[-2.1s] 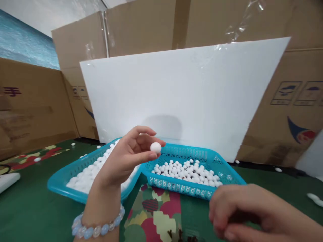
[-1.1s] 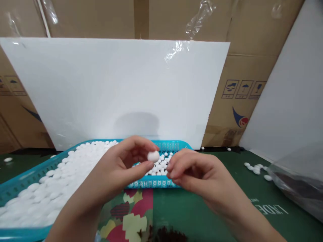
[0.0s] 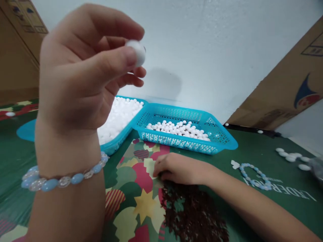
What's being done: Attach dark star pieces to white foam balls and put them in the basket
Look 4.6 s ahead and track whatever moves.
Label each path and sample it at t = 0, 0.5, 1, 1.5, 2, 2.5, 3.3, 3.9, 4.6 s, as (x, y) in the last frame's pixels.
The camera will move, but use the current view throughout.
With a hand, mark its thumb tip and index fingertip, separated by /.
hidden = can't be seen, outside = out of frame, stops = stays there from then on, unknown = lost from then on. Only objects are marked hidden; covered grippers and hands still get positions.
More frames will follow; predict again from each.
white foam ball: (135, 54) (161, 90) (174, 103) (189, 117) (198, 123) (198, 128) (196, 130) (203, 128) (216, 134)
left hand: (141, 61)/(143, 34) (168, 87)/(172, 70) (199, 104)/(203, 87) unknown
right hand: (163, 177)/(153, 179) (178, 169)/(162, 175) (254, 153)/(244, 170) unknown

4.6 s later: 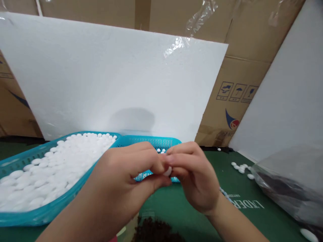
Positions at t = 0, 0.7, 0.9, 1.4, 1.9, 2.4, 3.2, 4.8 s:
white foam ball: (167, 171) (119, 155) (113, 153) (99, 149) (102, 141) (114, 146) (134, 155) hidden
dark star piece: hidden hidden hidden (97, 150) (102, 140) hidden hidden hidden
left hand: (165, 172)/(154, 188) (89, 162)/(91, 160) (66, 163)/(69, 161) (35, 168)/(39, 170) (63, 172)/(67, 165) (45, 194)/(57, 184) (57, 182)/(66, 173) (67, 188)/(75, 177)
right hand: (172, 165)/(162, 170) (150, 164)/(143, 168) (150, 167)/(143, 171) (98, 149)/(101, 147) (101, 141)/(104, 139) (144, 167)/(147, 169) (132, 155)/(132, 154) unknown

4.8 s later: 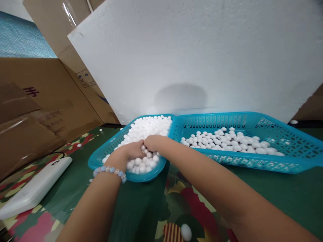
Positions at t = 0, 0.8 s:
left hand: (147, 154)/(148, 146) (147, 146)/(143, 131)

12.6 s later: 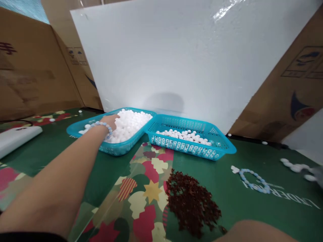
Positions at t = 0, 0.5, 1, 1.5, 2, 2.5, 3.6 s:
white foam ball: hidden hidden hidden (190, 114) (180, 110) (177, 113) (195, 115)
dark star piece: hidden hidden hidden hidden hidden (185, 161) (208, 126)
left hand: (122, 123)/(120, 120) (124, 116)/(122, 110) (138, 123)/(138, 119) (194, 113)/(193, 112) (181, 110)/(184, 106) (179, 115)/(179, 105) (194, 120)/(194, 110)

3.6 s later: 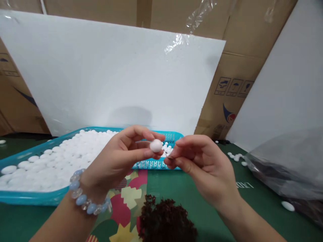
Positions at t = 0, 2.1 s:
white foam ball: (156, 146) (8, 141)

